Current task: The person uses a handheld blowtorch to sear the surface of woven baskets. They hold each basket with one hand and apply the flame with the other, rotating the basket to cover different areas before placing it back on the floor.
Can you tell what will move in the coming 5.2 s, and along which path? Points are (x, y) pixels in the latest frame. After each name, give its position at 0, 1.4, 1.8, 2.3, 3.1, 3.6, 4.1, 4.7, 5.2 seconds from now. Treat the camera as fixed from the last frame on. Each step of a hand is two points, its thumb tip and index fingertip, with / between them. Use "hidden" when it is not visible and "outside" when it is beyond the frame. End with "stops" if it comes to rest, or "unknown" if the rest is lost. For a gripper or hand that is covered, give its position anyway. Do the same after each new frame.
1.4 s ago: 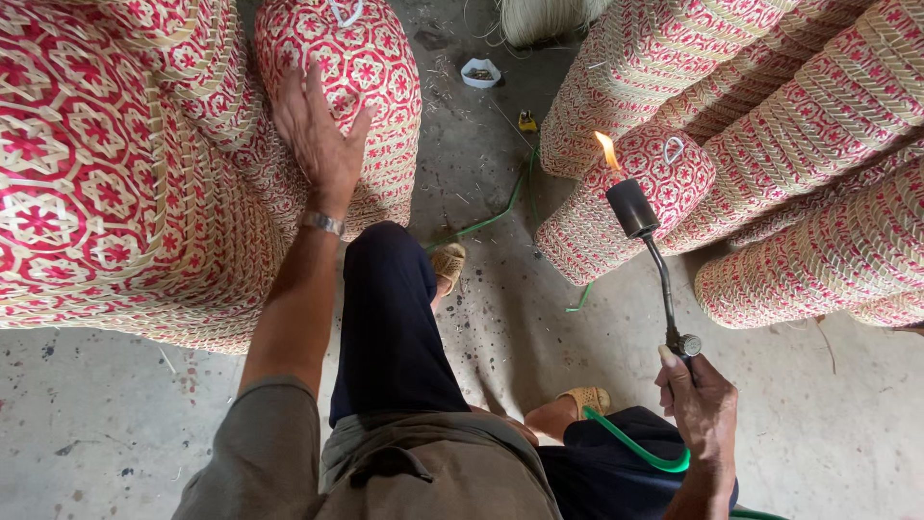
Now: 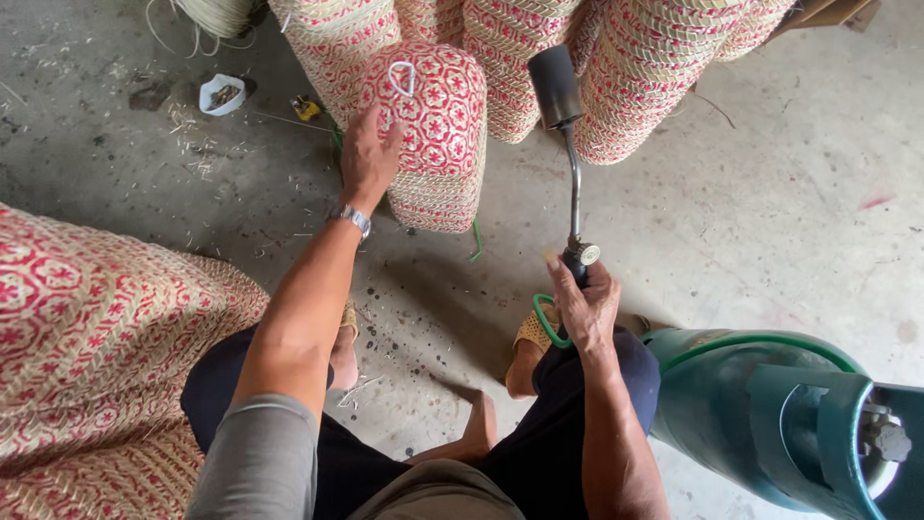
gas blowtorch with green hose: (575, 181) (529, 232) (462, 273) (456, 285) (463, 276) (480, 265) (466, 265) (474, 273) (552, 233)
red patterned woven basket: (424, 113) (359, 354) (402, 431) (417, 422) (422, 419) (421, 391) (399, 372) (404, 378) (423, 350)
left hand: (401, 123)/(378, 101) (254, 304)/(269, 304) (351, 348)/(330, 320) (413, 339)/(420, 320) (408, 339)/(402, 318) (401, 322)/(398, 310) (410, 350)/(369, 314) (421, 364)/(387, 323) (439, 382)/(423, 346)
right hand: (553, 259)/(557, 266) (480, 317)/(473, 293) (444, 364)/(451, 360) (450, 373)/(464, 375) (457, 360)/(471, 349) (471, 358)/(477, 348) (446, 364)/(452, 334) (462, 371)/(467, 348) (508, 318)/(519, 296)

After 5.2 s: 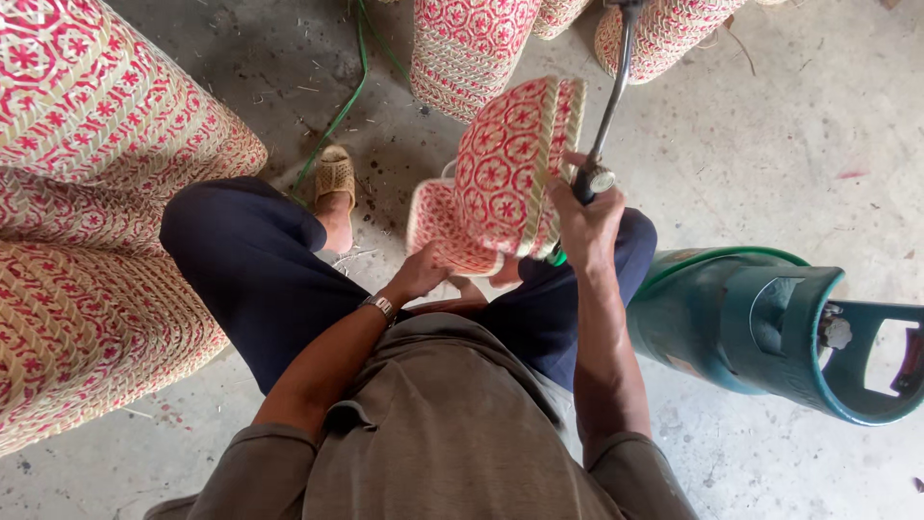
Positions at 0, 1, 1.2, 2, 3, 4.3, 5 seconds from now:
gas blowtorch with green hose: (618, 90) (536, 134) (550, 133) (538, 148) (529, 128) (546, 83) (672, 85)
red patterned woven basket: (442, 231) (415, 272) stops
red patterned woven basket: (515, 166) (480, 222) (483, 226) (464, 223) (449, 235) (482, 251) (444, 193)
red patterned woven basket: hidden hidden hidden (514, 227) (492, 231) (498, 148) (295, 186)
left hand: (451, 267)/(438, 234) (508, 233)/(506, 188) (511, 229)/(510, 187) (491, 218)/(473, 163) (461, 224)/(445, 182) (437, 232)/(437, 221) (393, 250)/(383, 218)
right hand: (552, 180)/(565, 161) (506, 238)/(524, 200) (510, 239)/(528, 202) (503, 248)/(517, 215) (500, 233)/(509, 217) (530, 175)/(553, 155) (621, 180)/(630, 161)

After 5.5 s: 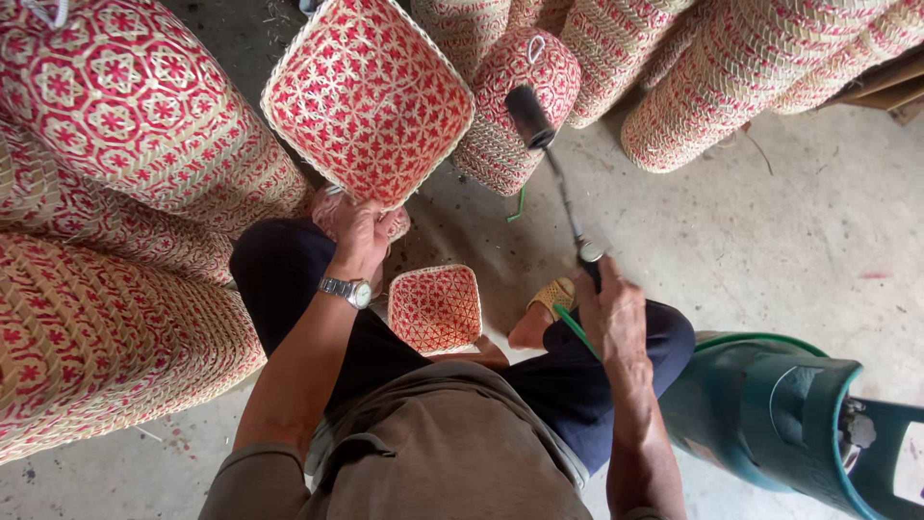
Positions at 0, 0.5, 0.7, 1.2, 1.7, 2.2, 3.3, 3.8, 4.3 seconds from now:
gas blowtorch with green hose: (560, 188) (486, 226) (477, 233) (522, 189) (540, 188) (552, 174) (565, 167) (517, 165) (495, 176)
red patterned woven basket: (368, 101) (341, 95) (342, 93) (357, 92) (372, 97) (399, 118) (444, 160) (446, 168) (467, 172)
left hand: (382, 202)/(373, 176) (376, 184)/(360, 168) (376, 183)/(362, 173) (380, 188)/(364, 169) (357, 181)/(357, 170) (361, 185)/(366, 172) (376, 196)/(380, 187) (377, 194)/(373, 165) (410, 212)/(416, 205)
right hand: (574, 273)/(588, 265) (521, 288)/(534, 273) (521, 288)/(530, 268) (560, 252)/(576, 234) (571, 245)/(590, 234) (576, 236)/(596, 231) (579, 232)/(593, 227) (557, 236)/(571, 226) (537, 251)/(550, 238)

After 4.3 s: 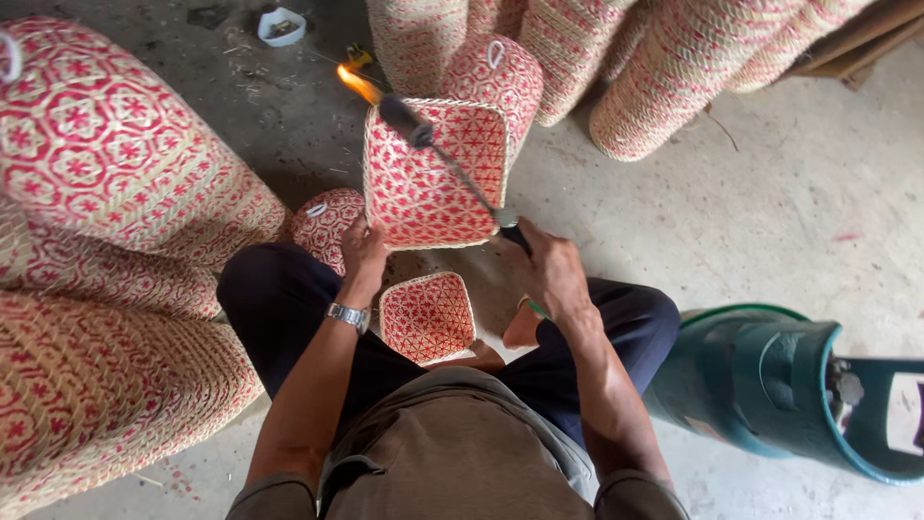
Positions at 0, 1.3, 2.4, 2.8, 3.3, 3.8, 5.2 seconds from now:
gas blowtorch with green hose: (459, 173) (523, 147) (453, 213) (458, 220) (472, 209) (486, 202) (512, 183)
red patterned woven basket: (435, 173) (447, 207) (378, 140) (341, 127) (323, 130) (339, 142) (368, 151)
left hand: (384, 220)/(389, 212) (381, 230)/(390, 230) (353, 217)/(334, 200) (331, 208)/(314, 191) (330, 212)/(325, 201) (327, 219)/(327, 209) (311, 185)/(320, 187)
right hand: (510, 243)/(522, 227) (547, 228)/(554, 218) (482, 258)/(490, 246) (505, 275)/(508, 264) (511, 267)/(521, 256) (536, 252)/(543, 241) (549, 236)/(559, 224)

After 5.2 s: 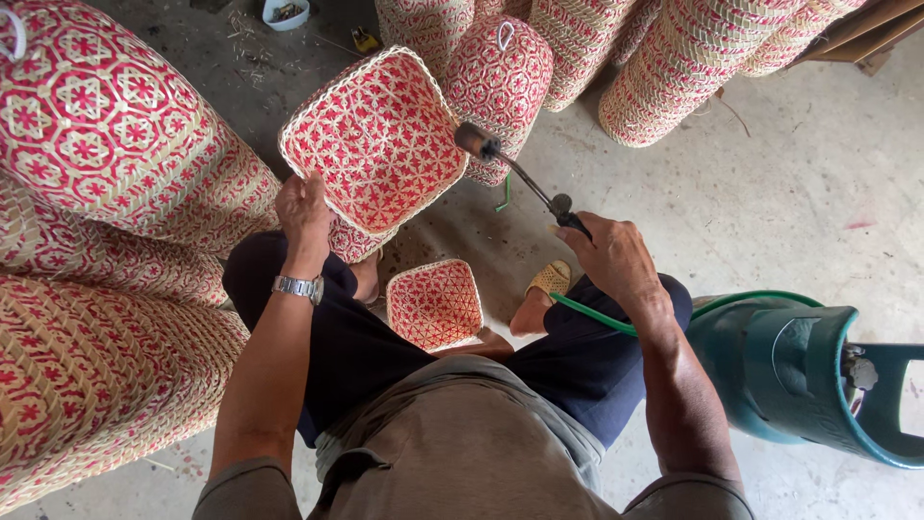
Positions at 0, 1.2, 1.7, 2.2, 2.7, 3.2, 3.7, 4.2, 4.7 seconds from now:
gas blowtorch with green hose: (521, 173) (499, 186) (491, 186) (477, 188) (464, 184) (475, 167) (531, 157) (529, 183) (510, 190)
red patterned woven basket: (374, 140) (411, 151) (403, 133) (416, 128) (446, 138) (442, 159) (414, 165) (365, 130) (353, 99)
left hand: (317, 174)/(326, 176) (363, 180)/(354, 168) (365, 188)/(343, 161) (371, 192)/(360, 177) (389, 199)/(396, 190) (388, 210)/(394, 204) (359, 188)/(364, 186) (322, 83)/(317, 56) (352, 92)/(328, 56)
right hand: (558, 228)/(568, 215) (524, 233)/(545, 230) (516, 232)/(538, 234) (508, 241)/(510, 231) (503, 238)/(506, 227) (512, 231)/(519, 224) (553, 238)/(555, 226) (574, 248)/(570, 259) (553, 250)/(547, 236)

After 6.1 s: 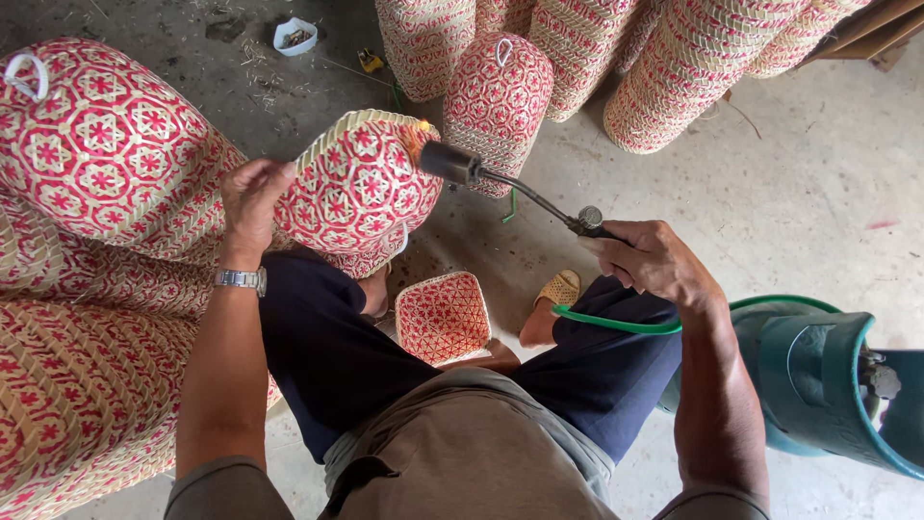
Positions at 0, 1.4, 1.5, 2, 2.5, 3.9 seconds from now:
gas blowtorch with green hose: (525, 191) (540, 170) (542, 167) (530, 189) (493, 214) (523, 163)
red patterned woven basket: (358, 183) (327, 142) (329, 141) (321, 118) (320, 108) (348, 146)
left hand: (290, 170)/(291, 177) (246, 168)/(270, 150) (250, 172)/(280, 152) (258, 166)/(285, 144) (266, 176)/(296, 140) (267, 148)/(277, 174)
right hand: (593, 242)/(611, 268) (608, 232)/(615, 260) (606, 229)/(611, 256) (593, 248)/(600, 274) (551, 268)/(542, 255) (576, 219)/(584, 246)

